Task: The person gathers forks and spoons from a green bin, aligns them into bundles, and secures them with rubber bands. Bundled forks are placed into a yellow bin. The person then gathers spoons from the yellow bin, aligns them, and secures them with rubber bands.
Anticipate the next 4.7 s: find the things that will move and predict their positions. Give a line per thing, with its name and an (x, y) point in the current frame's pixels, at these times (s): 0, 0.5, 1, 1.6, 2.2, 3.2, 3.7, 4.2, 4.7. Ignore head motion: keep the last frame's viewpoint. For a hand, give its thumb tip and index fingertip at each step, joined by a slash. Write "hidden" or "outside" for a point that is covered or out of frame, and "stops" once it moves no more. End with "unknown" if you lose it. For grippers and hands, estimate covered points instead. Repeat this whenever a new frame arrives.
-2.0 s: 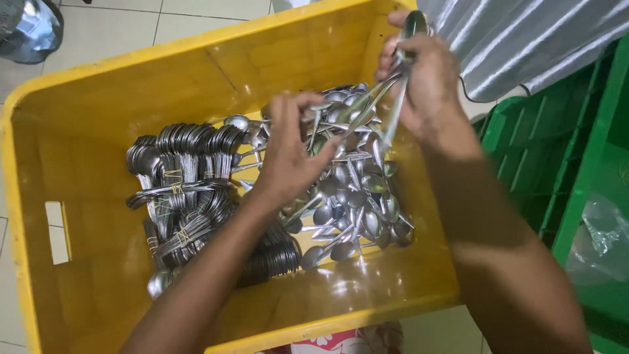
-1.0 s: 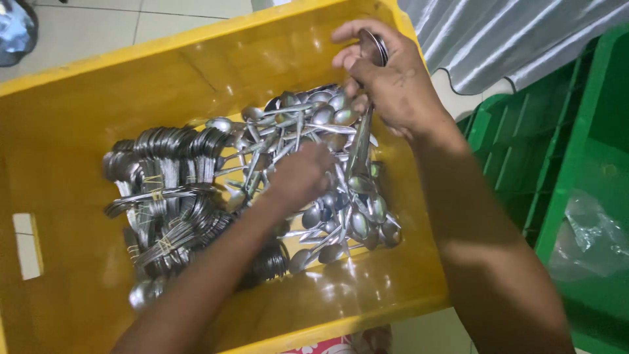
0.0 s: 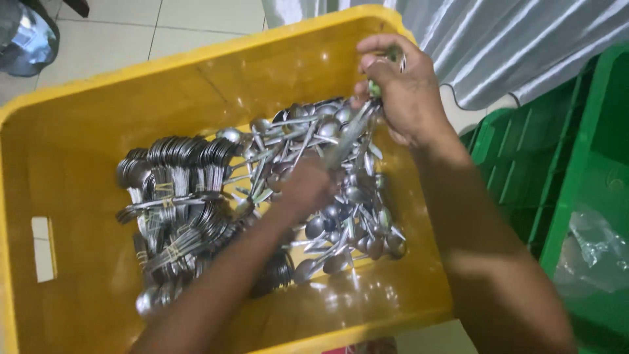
bunch of metal spoons: (369, 108) (375, 119) (370, 105) (356, 109) (386, 108) (383, 111) (377, 146) (359, 137) (379, 136)
left hand: (331, 186)/(335, 172) (326, 184)/(332, 182) (321, 125)/(321, 135) (292, 96)/(287, 96) (300, 181)/(296, 176) (273, 125)/(270, 125) (334, 122)/(331, 118) (296, 93)/(309, 102) (285, 181)/(293, 168)
right hand: (363, 60)/(359, 46) (345, 87)/(346, 70) (368, 62)/(353, 38) (330, 113)/(333, 92) (403, 56)/(398, 31) (405, 47)/(404, 26) (345, 136)/(362, 126) (350, 94)/(346, 83) (374, 81)/(373, 71)

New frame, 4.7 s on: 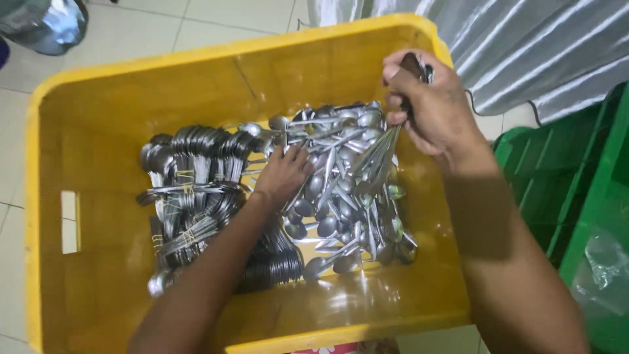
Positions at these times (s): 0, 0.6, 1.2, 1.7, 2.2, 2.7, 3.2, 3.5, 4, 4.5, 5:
bunch of metal spoons: (393, 128) (336, 134) (390, 128) (383, 103) (382, 115) (377, 101) (374, 122) (386, 116) (360, 108) (377, 117) (373, 131)
left hand: (297, 174)/(305, 161) (323, 125)/(332, 98) (309, 191)/(304, 196) (314, 121)/(327, 146) (330, 159)/(333, 160) (316, 143)/(324, 123) (354, 211)/(352, 209) (323, 152)/(322, 159) (327, 125)/(322, 136) (342, 166)/(349, 166) (307, 136)/(305, 142)
right hand: (392, 71)/(391, 62) (328, 141)/(317, 115) (376, 75)/(371, 74) (380, 61)/(387, 31) (364, 59)/(351, 50) (367, 67)/(371, 33) (344, 80)/(345, 68) (357, 70)/(370, 42) (338, 70)/(337, 64) (375, 63)/(376, 46) (335, 113)/(343, 70)

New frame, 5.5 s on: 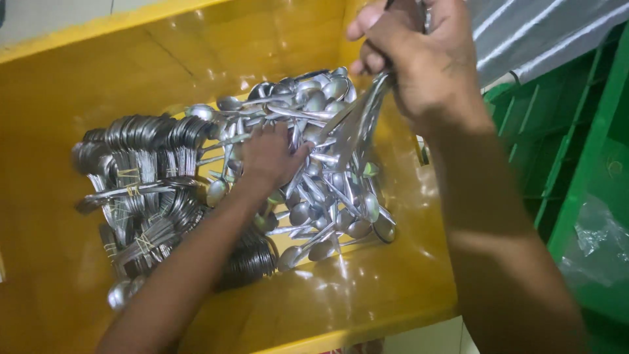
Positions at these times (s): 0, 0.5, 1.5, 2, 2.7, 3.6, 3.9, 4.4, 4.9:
bunch of metal spoons: (378, 87) (394, 110) (394, 97) (382, 76) (388, 94) (391, 107) (392, 85) (394, 92) (339, 131)
left hand: (305, 143)/(280, 140) (293, 144)/(284, 161) (283, 176)/(268, 180) (299, 116)/(305, 130) (295, 151)/(293, 158) (311, 153)/(307, 172) (297, 135)/(314, 146) (305, 181)/(325, 157) (314, 174)/(294, 186)
right hand: (367, 15)/(373, 4) (345, 62)/(354, 49) (367, 46)/(379, 38) (401, 9)/outside (358, 54)/(380, 23) (361, 58)/(375, 35) (401, 32)/outside (365, 25)/outside (317, 154)/(307, 124)

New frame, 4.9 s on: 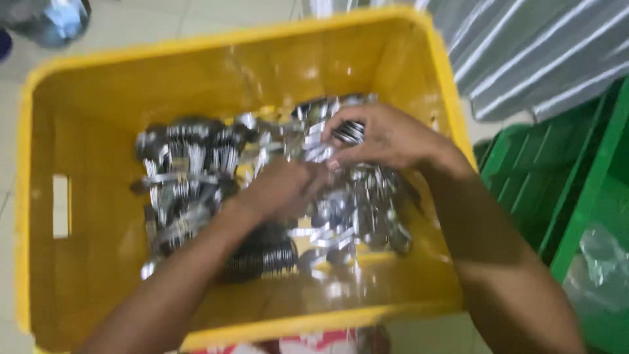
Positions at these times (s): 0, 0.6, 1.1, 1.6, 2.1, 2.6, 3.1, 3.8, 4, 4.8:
bunch of metal spoons: (354, 143) (363, 127) (372, 126) (311, 162) (346, 111) (367, 147) (399, 140) (467, 111) (446, 126) (435, 124)
left hand: (326, 182)/(307, 193) (285, 159)/(282, 156) (277, 192)/(278, 194) (277, 142)/(292, 144) (263, 171)/(260, 179) (295, 212)/(298, 218) (299, 183)/(313, 222) (315, 178)/(308, 175) (280, 156)/(279, 168) (302, 188)/(300, 177)
right hand: (333, 162)/(325, 135) (363, 86)/(355, 62) (340, 81)/(344, 66) (299, 167)/(291, 150) (359, 67)/(358, 37) (337, 102)/(353, 82) (421, 94)/(413, 58) (510, 45)/(494, 25) (465, 69)/(478, 25) (454, 66)/(472, 29)

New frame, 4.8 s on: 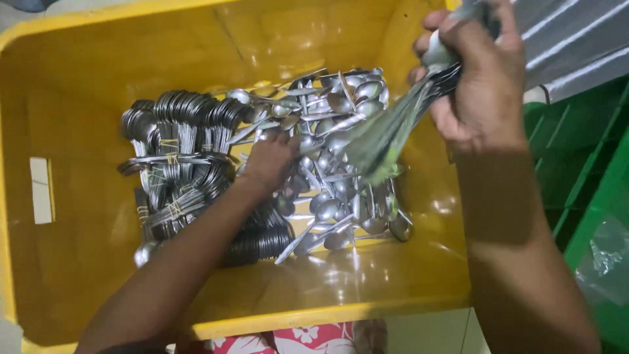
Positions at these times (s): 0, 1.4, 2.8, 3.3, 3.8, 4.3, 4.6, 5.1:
bunch of metal spoons: (425, 93) (464, 79) (451, 172) (471, 197) (399, 216) (399, 240) (383, 242) (370, 245)
left hand: (292, 163)/(290, 152) (291, 125)/(296, 119) (544, 220)/(472, 167) (557, 244)/(552, 177) (426, 220)/(413, 212) (428, 242)/(414, 199) (408, 240)/(392, 208) (386, 251)/(371, 219)
right hand: (448, 33)/outside (517, 9)/outside (555, 167)/(516, 157) (509, 255)/(439, 218) (440, 248)/(415, 197) (453, 266)/(432, 245) (432, 264)/(420, 244) (423, 275)/(405, 270)

